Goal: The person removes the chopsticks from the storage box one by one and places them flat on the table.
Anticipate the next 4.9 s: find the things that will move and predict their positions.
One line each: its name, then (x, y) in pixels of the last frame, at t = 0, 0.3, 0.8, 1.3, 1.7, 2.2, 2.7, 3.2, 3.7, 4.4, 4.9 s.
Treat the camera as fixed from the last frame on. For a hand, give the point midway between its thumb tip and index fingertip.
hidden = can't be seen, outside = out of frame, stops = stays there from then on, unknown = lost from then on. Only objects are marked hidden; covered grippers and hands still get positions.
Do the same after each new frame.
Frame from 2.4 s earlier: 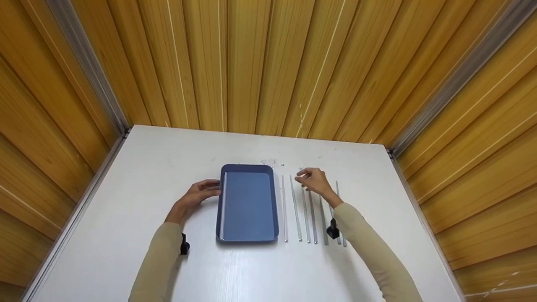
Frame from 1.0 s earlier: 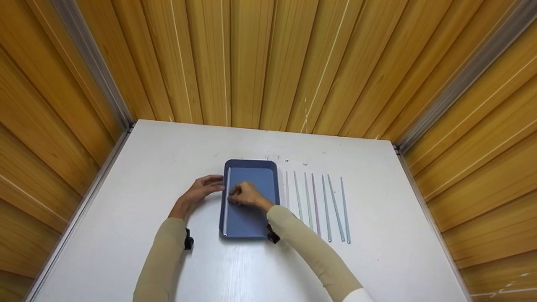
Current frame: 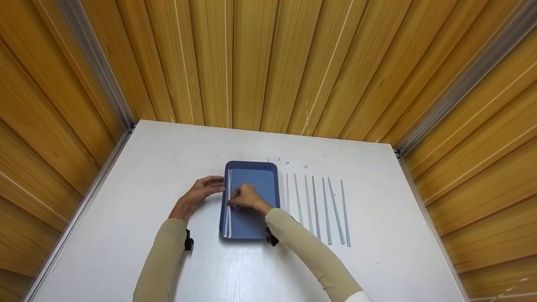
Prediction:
pink chopstick: (229, 203) (234, 204) (243, 203) (249, 197) (256, 193) (268, 191) (283, 188) (307, 190) (328, 193) (353, 208) (353, 212)
right hand: (234, 205) (237, 206) (246, 206) (254, 200) (259, 194) (271, 189) (287, 186) (312, 190) (334, 193) (358, 208) (357, 212)

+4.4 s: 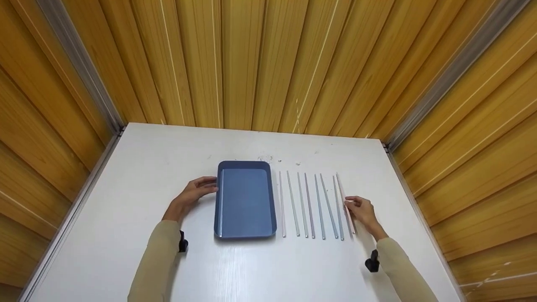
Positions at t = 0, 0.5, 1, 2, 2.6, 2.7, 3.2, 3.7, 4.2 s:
right hand: (350, 203) (350, 207) (353, 208) (319, 175) (258, 179) (251, 183) (234, 202) (228, 207) (227, 208)

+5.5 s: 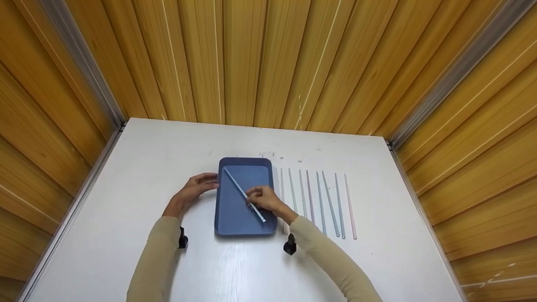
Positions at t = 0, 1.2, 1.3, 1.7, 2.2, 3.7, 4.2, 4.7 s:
light blue chopstick: (244, 195) (264, 189) (266, 188) (277, 188) (286, 187) (333, 189) (348, 194) (357, 200)
right hand: (251, 201) (269, 193) (272, 192) (282, 193) (293, 192) (338, 195) (354, 200) (362, 206)

